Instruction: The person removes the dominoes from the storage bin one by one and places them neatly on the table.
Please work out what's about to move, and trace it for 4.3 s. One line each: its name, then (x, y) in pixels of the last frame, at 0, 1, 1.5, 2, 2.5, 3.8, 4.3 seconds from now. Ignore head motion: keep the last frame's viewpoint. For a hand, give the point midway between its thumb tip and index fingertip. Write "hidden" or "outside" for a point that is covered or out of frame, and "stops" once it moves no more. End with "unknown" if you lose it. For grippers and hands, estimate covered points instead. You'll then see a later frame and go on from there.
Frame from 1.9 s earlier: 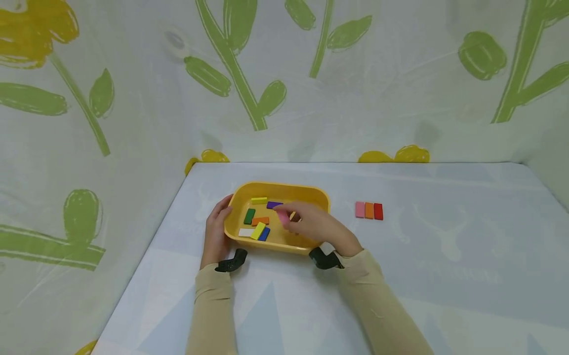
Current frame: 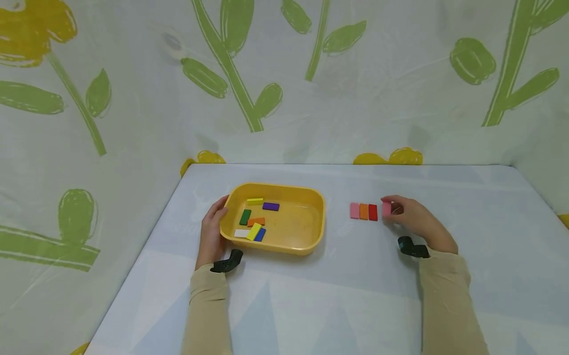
right hand: (383, 210) (380, 214) (382, 212) (365, 187) (308, 203) (251, 227) (248, 238)

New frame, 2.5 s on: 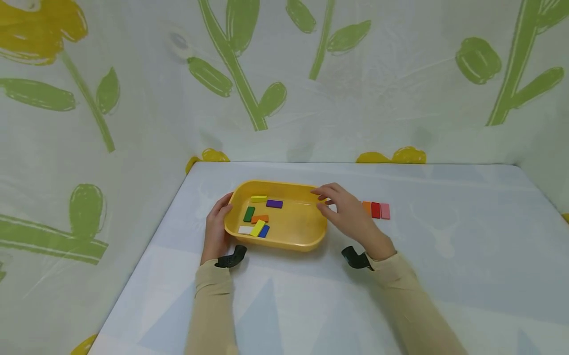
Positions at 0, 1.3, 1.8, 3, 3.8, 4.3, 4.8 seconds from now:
blue domino: (264, 231) (264, 231) (264, 231) (259, 238) (259, 215) (268, 213) (303, 203)
right hand: (312, 201) (255, 224) (252, 235) (257, 238) (255, 219) (262, 218) (297, 207)

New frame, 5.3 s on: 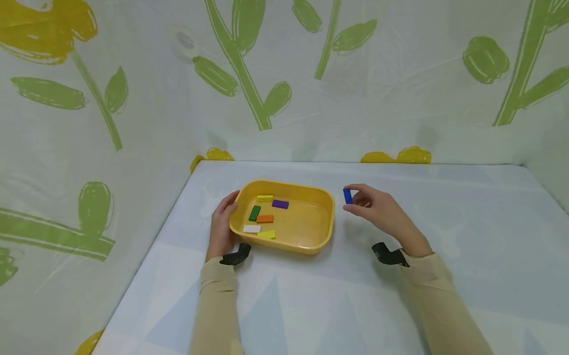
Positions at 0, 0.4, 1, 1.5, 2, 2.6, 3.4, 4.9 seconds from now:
blue domino: (348, 196) (381, 193) (403, 206) (402, 208) stops
right hand: (343, 199) (377, 195) (400, 208) (399, 211) (399, 214) (398, 213) (391, 189) (279, 209)

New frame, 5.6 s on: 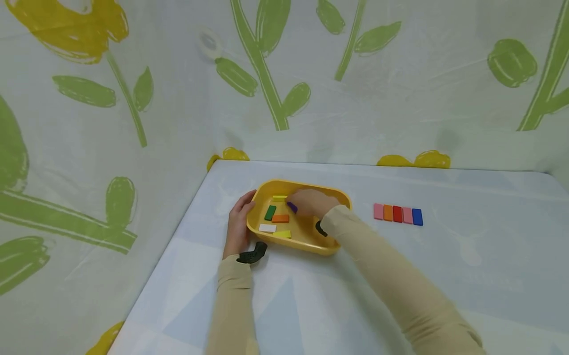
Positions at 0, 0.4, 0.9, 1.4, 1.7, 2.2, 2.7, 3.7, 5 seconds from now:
purple domino: (293, 207) (292, 208) (287, 203) (329, 178) (359, 178) (369, 194) (371, 206) (370, 209) hidden
right hand: (290, 209) (292, 212) (285, 206) (327, 182) (357, 182) (369, 197) (369, 207) (369, 208) (342, 203)

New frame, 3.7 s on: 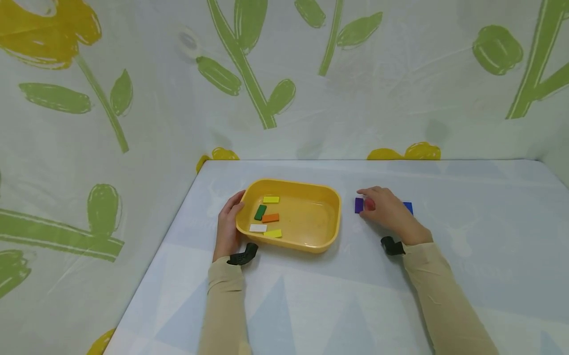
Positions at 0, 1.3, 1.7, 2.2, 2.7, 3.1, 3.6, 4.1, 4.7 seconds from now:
orange domino: (270, 218) (270, 218) (270, 218) (270, 218) (270, 218) (266, 220) (268, 221) (289, 232) (285, 225)
right hand: (359, 204) (329, 200) (304, 208) (286, 213) (275, 215) (262, 226) (267, 226) (275, 224) (283, 227)

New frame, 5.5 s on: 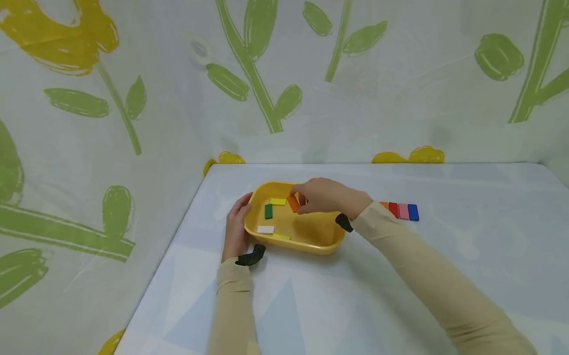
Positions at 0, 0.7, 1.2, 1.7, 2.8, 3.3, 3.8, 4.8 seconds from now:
orange domino: (294, 203) (345, 185) (397, 188) (427, 195) (426, 212) stops
right hand: (293, 209) (344, 191) (395, 193) (427, 199) (427, 215) (424, 214) (424, 216) (428, 197)

